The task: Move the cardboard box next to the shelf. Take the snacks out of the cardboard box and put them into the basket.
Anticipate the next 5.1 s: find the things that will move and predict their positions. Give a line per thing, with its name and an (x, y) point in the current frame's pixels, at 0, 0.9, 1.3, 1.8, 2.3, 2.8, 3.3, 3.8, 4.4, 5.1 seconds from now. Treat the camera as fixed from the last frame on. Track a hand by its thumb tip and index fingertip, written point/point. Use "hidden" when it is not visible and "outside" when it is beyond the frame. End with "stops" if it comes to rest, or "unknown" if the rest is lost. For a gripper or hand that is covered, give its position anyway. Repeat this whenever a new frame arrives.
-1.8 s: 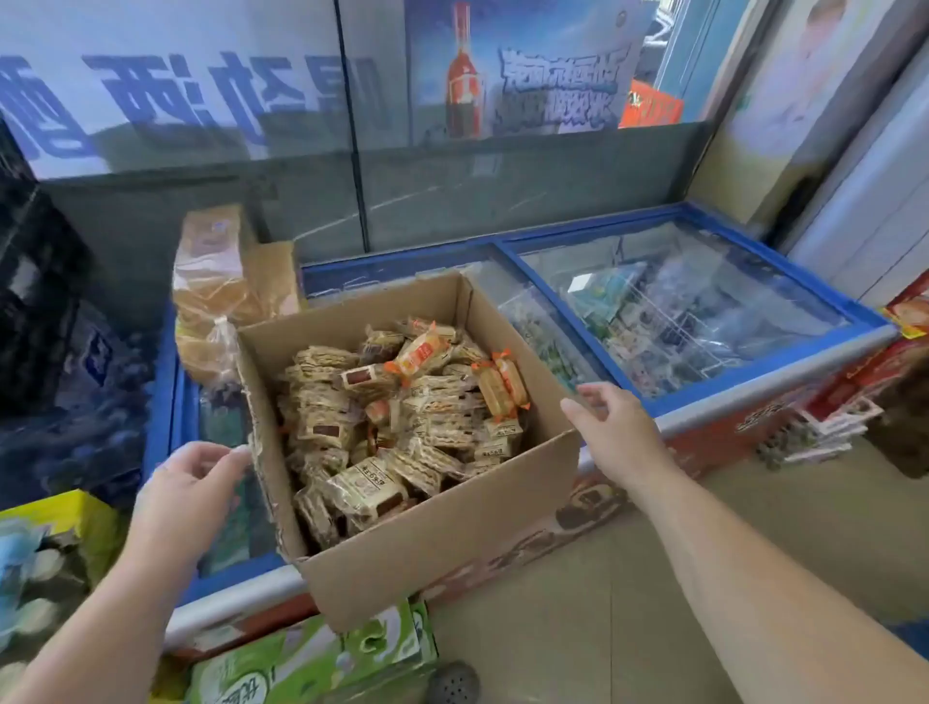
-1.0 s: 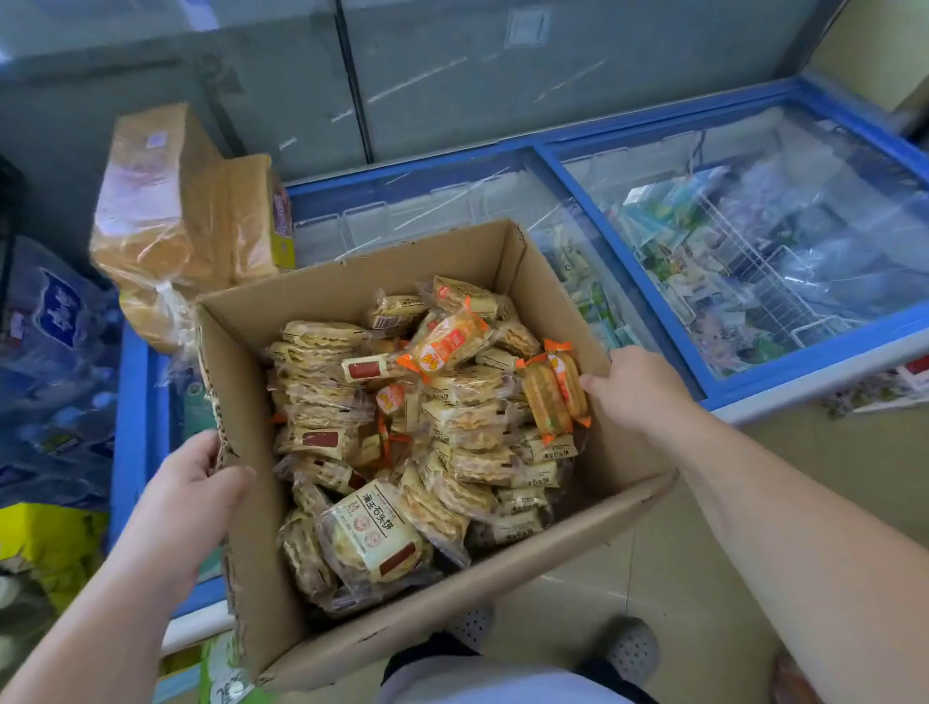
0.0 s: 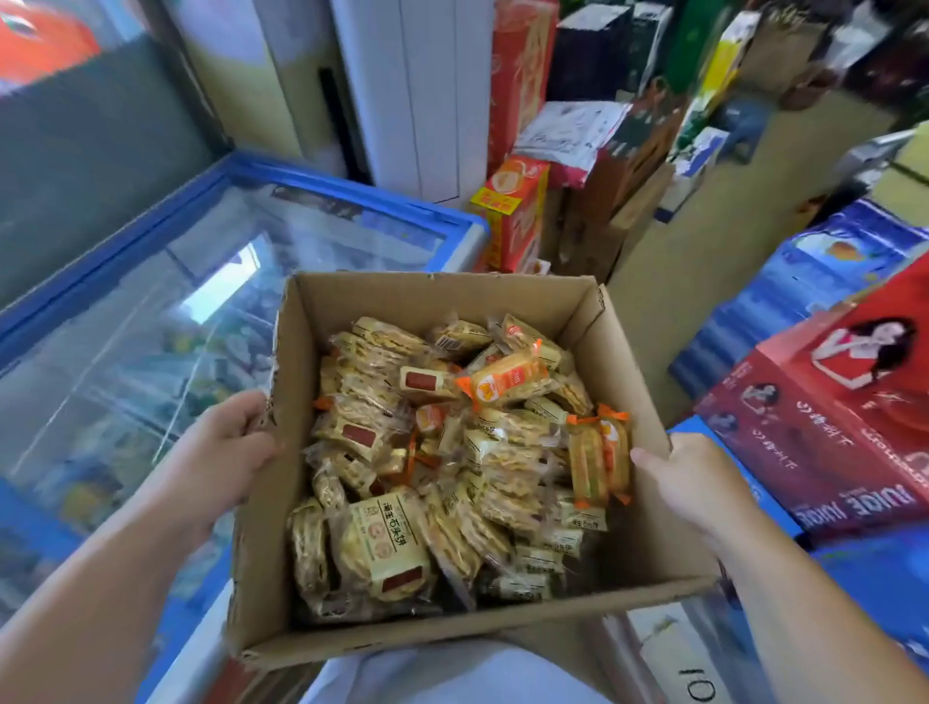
open cardboard box of snacks: (464, 462) (662, 172) (721, 104) (776, 49) (828, 44) outside outside outside outside outside
orange-wrapped snack packets: (508, 377) (508, 377) (508, 377) (508, 377) (508, 377) (508, 377) (508, 377) (508, 377) (508, 377) outside
orange-wrapped snack packets: (598, 459) (598, 459) (598, 459) (598, 459) (598, 459) (598, 459) (598, 459) (598, 459) (598, 459) outside
left hand: (278, 452)/(296, 435) (590, 111)/(572, 123) (643, 69)/(637, 53) (713, 23)/(713, 3) (775, 17)/(774, 14) (886, 6)/(883, 9) outside outside outside outside
right hand: (632, 451)/(661, 477) (767, 204)/(773, 215) (816, 129)/(823, 136) (863, 78)/(865, 81) (909, 69)/(908, 73) outside outside outside outside outside

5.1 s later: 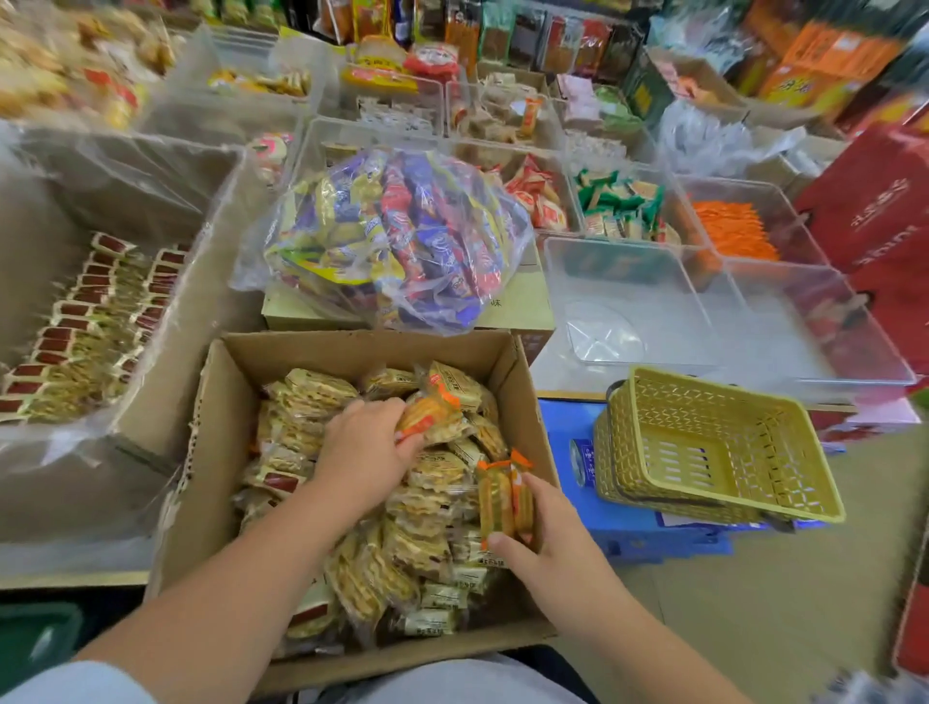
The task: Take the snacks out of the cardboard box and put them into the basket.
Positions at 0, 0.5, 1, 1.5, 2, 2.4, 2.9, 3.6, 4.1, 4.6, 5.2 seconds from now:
yellow plastic basket: (714, 447) (714, 447) (714, 447) (714, 447) (714, 447) (714, 447) (714, 447) (714, 447) (714, 447) (731, 449) (675, 463)
orange-wrapped snack packets: (427, 411) (220, 524) (373, 474) (377, 461) (361, 466) (359, 483) (367, 456) (418, 473) (608, 444) (686, 423) (642, 470)
orange-wrapped snack packets: (505, 501) (483, 488) (478, 487) (486, 515) (485, 519) (488, 529) (491, 529) (580, 482) (736, 458) (675, 469) (675, 469)
left hand: (421, 429)/(408, 424) (209, 569)/(217, 524) (347, 506)/(347, 501) (400, 473)/(374, 433) (386, 497)/(387, 468) (391, 486)/(393, 472) (393, 458)/(381, 427) (463, 496)/(436, 429) (681, 452)/(652, 405) (737, 447)/(721, 400) (679, 484)/(617, 438)
right hand: (484, 531)/(518, 464) (453, 494)/(478, 489) (457, 503)/(473, 460) (476, 502)/(479, 481) (479, 497)/(474, 474) (478, 507)/(470, 486) (485, 506)/(475, 486) (574, 465)/(559, 438) (726, 450)/(716, 442) (760, 437)/(751, 410) (780, 454)/(759, 425)

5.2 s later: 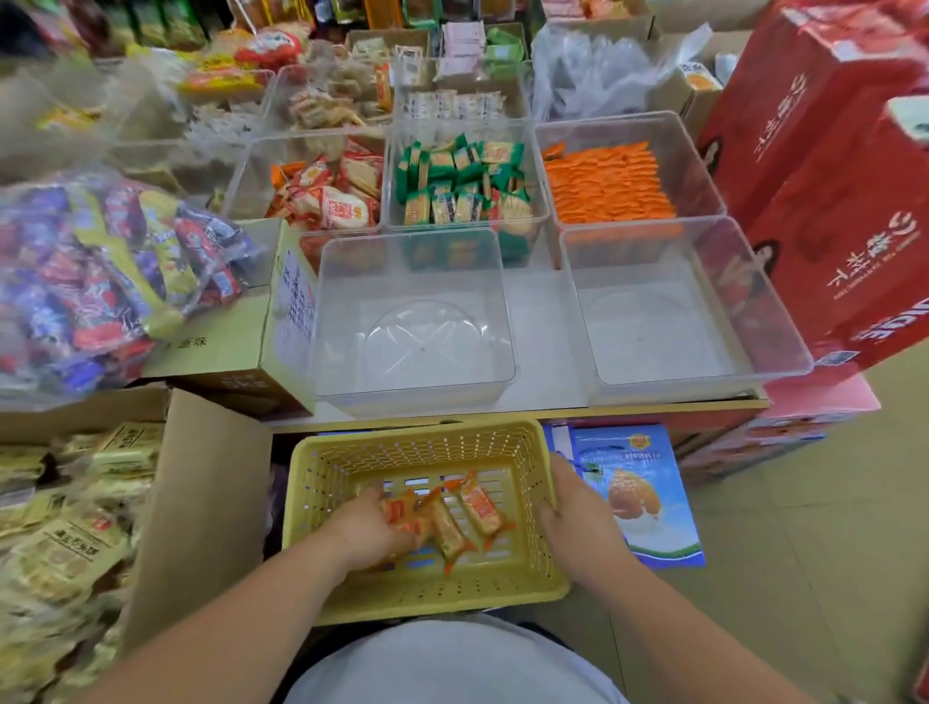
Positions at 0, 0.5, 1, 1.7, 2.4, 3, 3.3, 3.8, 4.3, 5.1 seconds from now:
orange-wrapped snack packets: (404, 520) (359, 536) stops
clear packets of beige crackers: hidden hidden outside outside outside (11, 552) (11, 552) (11, 552) (11, 552) hidden
clear packets of beige crackers: hidden hidden hidden (56, 570) (61, 592) (81, 601) (81, 601) (81, 601) (81, 601) hidden
left hand: (422, 543)/(383, 479) (197, 569)/(188, 530) outside outside outside (18, 501)/(47, 463) (80, 520)/(103, 459) (89, 540)/(129, 482) (81, 568)/(133, 507) outside
right hand: (544, 501)/(528, 461) (341, 499)/(355, 430) outside outside/(30, 533) (3, 635)/outside outside outside/(52, 572) outside/(59, 584) outside/(48, 575) outside/(54, 579)

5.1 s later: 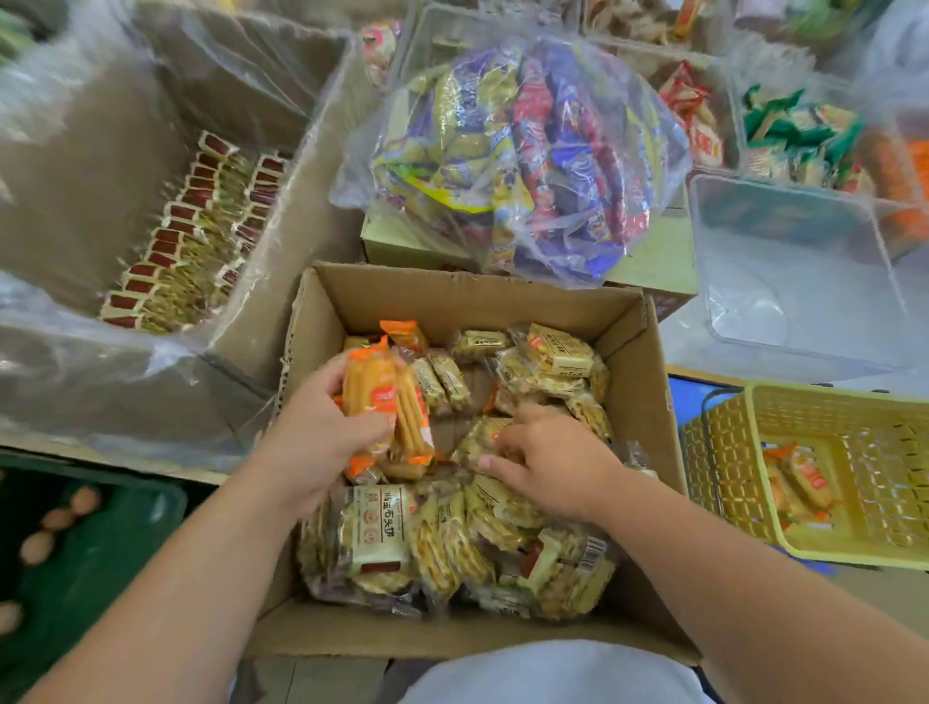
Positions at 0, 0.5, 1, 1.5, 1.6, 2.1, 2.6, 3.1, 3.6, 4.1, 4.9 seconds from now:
orange-wrapped snack packets: (386, 409) (239, 490) (250, 494) (303, 491) (303, 483) (302, 485) (304, 481) (358, 464) (748, 454) (822, 501) (803, 453)
orange-wrapped snack packets: hidden hidden hidden hidden hidden (458, 433) (461, 439) (576, 392) outside (813, 471) (817, 484)
left hand: (393, 435)/(404, 368) (219, 522)/(227, 457) (243, 533)/(237, 454) (307, 516)/(298, 451) (309, 505)/(299, 447) (305, 504)/(294, 447) (308, 500)/(295, 444) (382, 482)/(367, 430) (807, 483)/(822, 431) (898, 526)/(872, 481) (864, 457)/(816, 419)
right hand: (479, 456)/(500, 455) (478, 426)/(481, 409) (479, 441)/(488, 420) (481, 416)/(495, 424) (489, 436)/(492, 427) (458, 439)/(463, 425) (483, 446)/(484, 436) (572, 434)/(565, 395) (922, 501)/outside (832, 506)/(815, 441) (899, 510)/(897, 479)

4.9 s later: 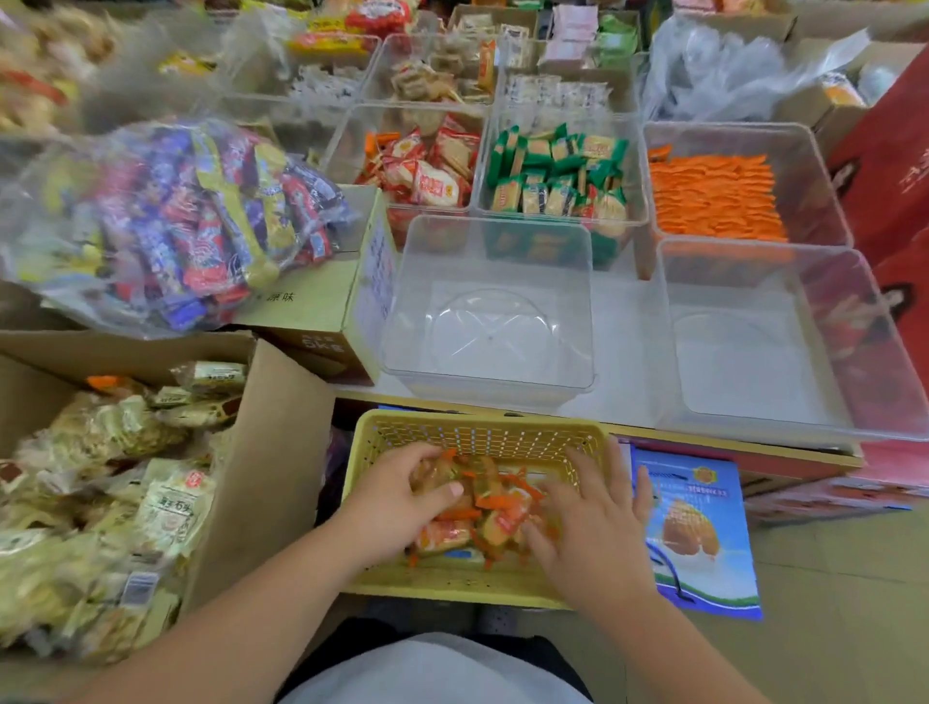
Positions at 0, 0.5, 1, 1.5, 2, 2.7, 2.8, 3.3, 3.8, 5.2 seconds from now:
orange-wrapped snack packets: (443, 482) (416, 497) (416, 497) (416, 497) (416, 497) (416, 497) (416, 497) (416, 497) (416, 497) hidden
orange-wrapped snack packets: hidden hidden (137, 416) (137, 416) (137, 416) (137, 416) (137, 416) (137, 416) (158, 428) (40, 430)
clear packets of beige crackers: (128, 428) (128, 428) (128, 428) (106, 429) outside outside stops
left hand: (458, 483)/(446, 445) outside outside outside outside (114, 476)/(105, 449) (103, 469)/(80, 453) outside/(22, 472) (116, 489)/(137, 405) outside
right hand: (523, 539)/(538, 505) (194, 528)/(204, 488) outside/(19, 409) (96, 490)/(106, 438) (47, 471)/(17, 426) (85, 583)/(104, 525) outside/(77, 513) outside/(14, 466) (20, 547)/(59, 525) (108, 436)/(110, 434)

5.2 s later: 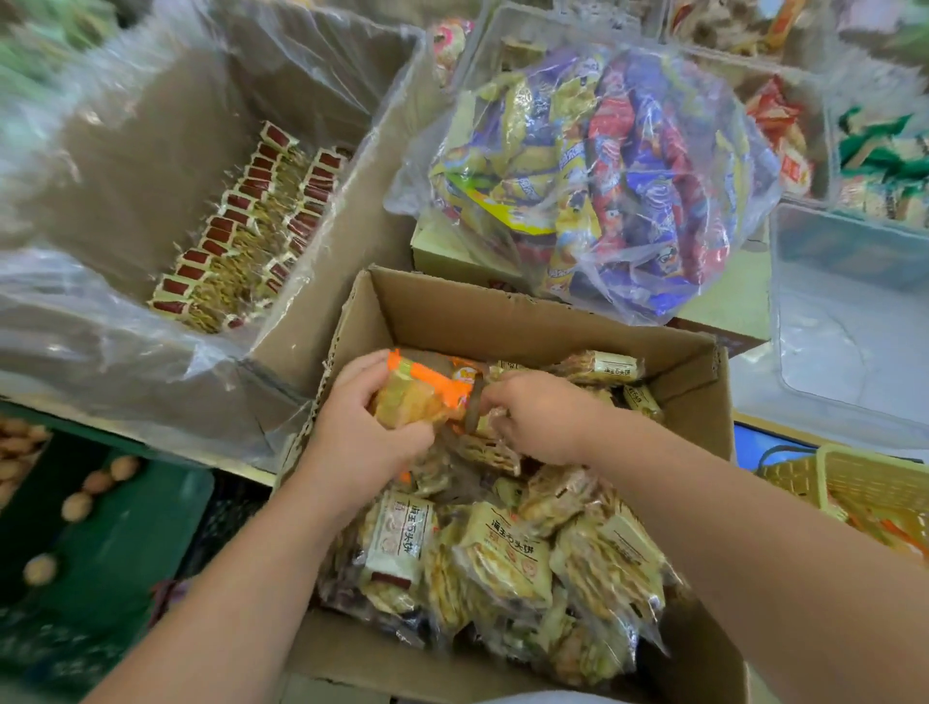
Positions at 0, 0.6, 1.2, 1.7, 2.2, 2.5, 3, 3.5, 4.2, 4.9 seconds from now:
orange-wrapped snack packets: (418, 395) (300, 548) (289, 539) (265, 588) (327, 516) (523, 456) (871, 552) (878, 553) (858, 551) (858, 551)
orange-wrapped snack packets: hidden hidden (415, 390) (428, 386) (482, 378) (875, 480) outside outside (909, 559) (909, 559)
left hand: (430, 431)/(425, 373) (250, 597)/(273, 503) (240, 573)/(280, 492) (172, 629)/(250, 525) (275, 599)/(323, 482) (562, 483)/(593, 440) outside outside (678, 559)/(635, 507) (473, 547)/(390, 450)
right hand: (501, 417)/(482, 410) (466, 412)/(438, 401) (469, 422)/(424, 371) (447, 422)/(446, 388) (511, 457)/(522, 418) outside outside outside (899, 677)/(855, 616) (506, 672)/(513, 585)

